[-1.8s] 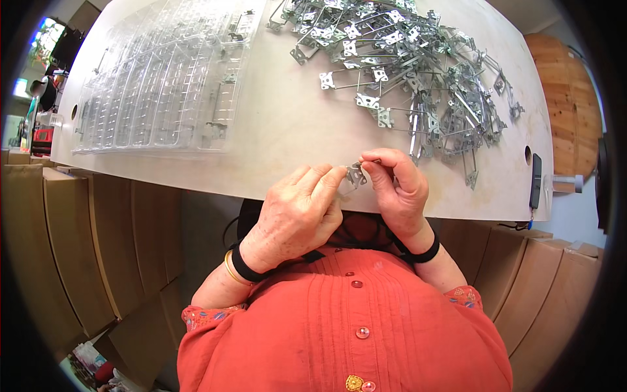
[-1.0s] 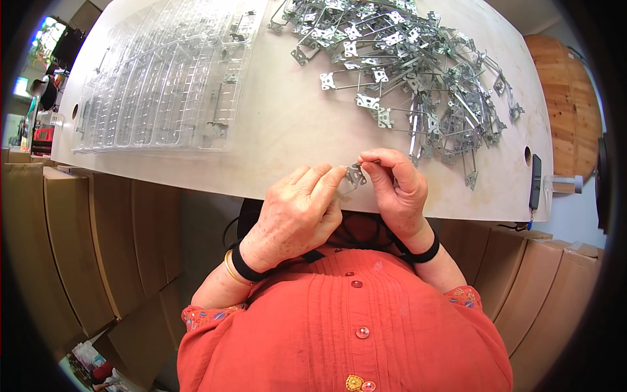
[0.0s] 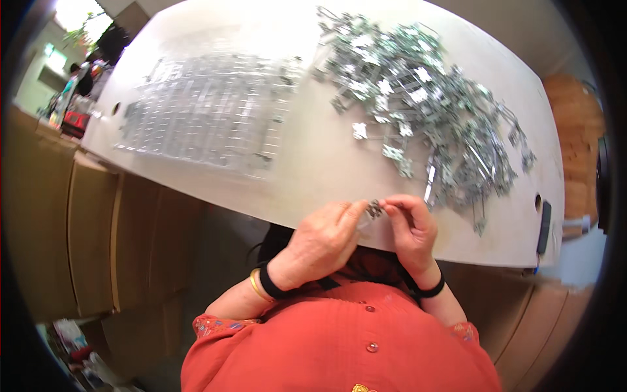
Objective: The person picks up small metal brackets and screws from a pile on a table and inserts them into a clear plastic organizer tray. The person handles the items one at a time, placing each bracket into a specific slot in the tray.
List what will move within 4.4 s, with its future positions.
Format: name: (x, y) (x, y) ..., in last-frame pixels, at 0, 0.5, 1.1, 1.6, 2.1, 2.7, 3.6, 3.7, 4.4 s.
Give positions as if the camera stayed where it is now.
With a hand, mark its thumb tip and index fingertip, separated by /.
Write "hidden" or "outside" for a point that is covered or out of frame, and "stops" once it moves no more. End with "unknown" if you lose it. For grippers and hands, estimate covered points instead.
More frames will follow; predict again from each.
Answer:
rectangular metal bracket: (363, 217) (365, 212) (361, 200) (340, 196) (339, 189) (344, 184) (117, 113) (113, 115) (139, 104)
small thin metal tool: (387, 205) (393, 202) (404, 199) (398, 200) (395, 199) (398, 195) (401, 197) (401, 196) (413, 198)
left hand: (353, 231)/(365, 202) (354, 209)/(358, 203) (349, 204)/(357, 202) (334, 204)/(333, 195) (332, 212)/(335, 205) (337, 203)/(334, 199) (122, 133)/(122, 135) (119, 134)/(119, 136) (139, 125)/(137, 125)
right hand: (387, 208)/(389, 202) (394, 203)/(395, 198) (404, 197)/(404, 192) (397, 203)/(398, 194) (394, 200)/(394, 193) (398, 195)/(398, 189) (402, 191)/(403, 188) (404, 192)/(405, 189) (417, 194)/(418, 194)

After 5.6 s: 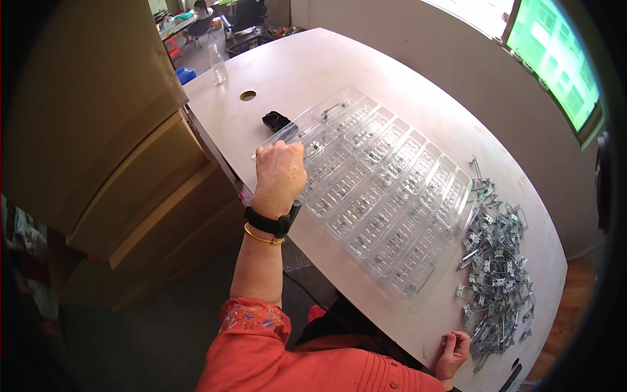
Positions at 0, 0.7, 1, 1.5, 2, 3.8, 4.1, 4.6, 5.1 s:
left hand: (293, 160)/(295, 160) (304, 183)/(303, 176) (389, 282)/(401, 270) (417, 336)/(419, 334) (426, 330)/(421, 330) (425, 319)/(428, 317) (428, 320)/(428, 318) (453, 351)/(455, 346) unknown
right hand: (452, 335)/(453, 335) (450, 333)/(451, 335) (450, 332)/(450, 333) (451, 343)/(452, 340) (444, 344)/(445, 342) (440, 344)/(441, 341) (446, 339)/(446, 336) (447, 344)/(448, 341) (443, 346)/(445, 343)

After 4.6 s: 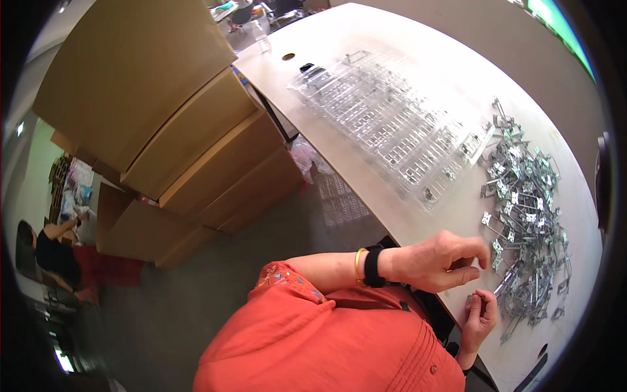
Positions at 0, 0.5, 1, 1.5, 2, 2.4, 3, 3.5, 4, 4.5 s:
small thin metal tool: (476, 295) (474, 298) (472, 301) (467, 300) (466, 300) (467, 299) (467, 298) (467, 299) (460, 299) (447, 296)
rectangular metal bracket: (499, 227) (499, 227) (499, 227) (499, 227) (494, 229) (490, 243) (483, 246) (480, 234) (473, 244) (477, 248)
rectangular metal bracket: hidden hidden hidden hidden hidden (497, 248) (490, 258) (474, 252) (470, 259) (466, 266)
left hand: (475, 275)/(477, 268) (510, 361)/(531, 363) outside (469, 259)/(482, 242) (479, 261)/(491, 249) (469, 265)/(480, 259) (473, 241)/(474, 234) (470, 226)/(467, 229) (459, 243)/(456, 242) (459, 253)/(465, 248)
right hand: (475, 297)/(477, 293) (472, 303)/(474, 300) (470, 303)/(472, 300) (463, 301)/(468, 296) (461, 302)/(468, 296) (463, 300)/(470, 294) (463, 300)/(470, 294) (463, 301)/(470, 294) (456, 302)/(462, 295) (444, 298)/(450, 293)

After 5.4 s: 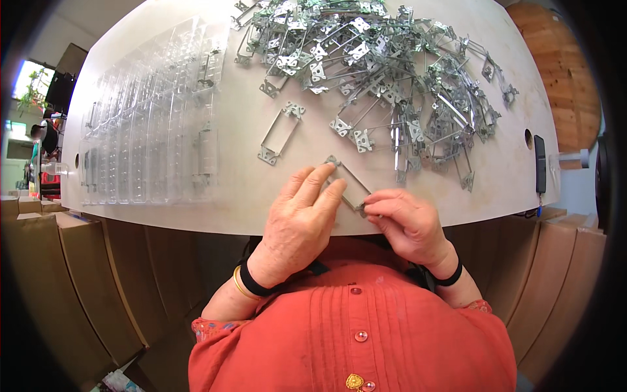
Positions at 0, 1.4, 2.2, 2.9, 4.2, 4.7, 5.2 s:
small thin metal tool: (373, 215) (382, 203) (388, 180) (368, 183) stops
rectangular metal bracket: (348, 184) (339, 218) (337, 181) (335, 180) (323, 198) stops
left hand: (329, 203)/(341, 179) (335, 232)/(327, 226) (334, 187)/(316, 188) (343, 199)/(323, 174) (316, 211)/(311, 183) (318, 213)/(311, 185) unknown
right hand: (374, 218)/(372, 211) (378, 204)/(378, 200) (395, 179)/(392, 176) (369, 187)/(366, 183) (361, 183)/(364, 177) stops

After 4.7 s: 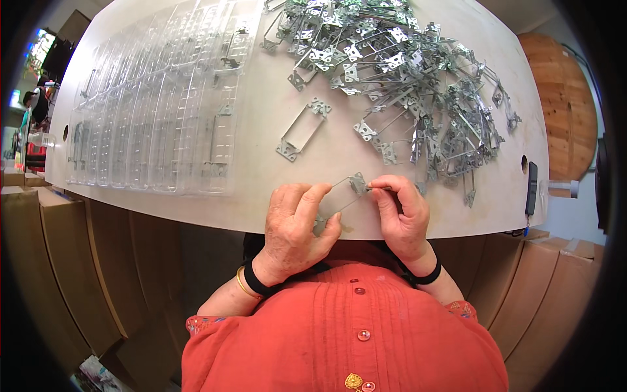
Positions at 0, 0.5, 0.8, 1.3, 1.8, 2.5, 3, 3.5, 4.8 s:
small thin metal tool: (378, 188) (378, 189) (378, 190) (378, 194) (380, 182) (378, 183) (376, 184) (375, 186) (363, 200)
right hand: (375, 190)/(378, 183) (374, 190)/(377, 183) (375, 190)/(375, 184) (372, 195)/(374, 188) (374, 187)/(376, 176) (373, 187)/(375, 178) (373, 186)/(374, 179) (371, 189)/(375, 182) (359, 204)/(363, 197)

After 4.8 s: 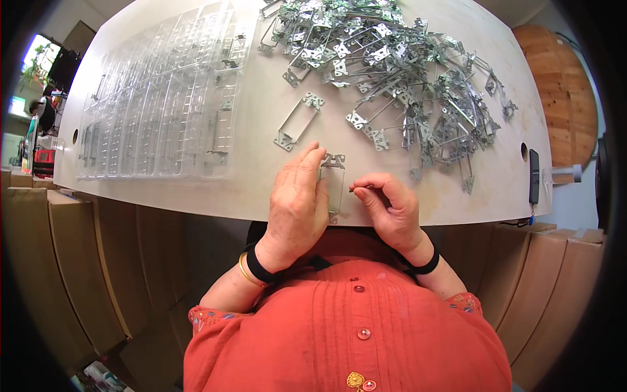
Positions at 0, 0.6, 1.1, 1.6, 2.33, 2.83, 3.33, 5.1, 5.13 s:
small thin metal tool: (359, 188) (371, 180) (377, 175) (374, 176) stops
rectangular metal bracket: (331, 187) (335, 183) (331, 188) (338, 192) (338, 192) (338, 193) (339, 193) (347, 203) (347, 203)
left hand: (319, 179)/(322, 152) (333, 193)/(329, 162) (329, 200)/(331, 165) (336, 206)/(337, 172) unknown
right hand: (355, 193)/(358, 185) (367, 182)/(367, 174) (372, 178)/(373, 168) (368, 179)/(368, 168) stops

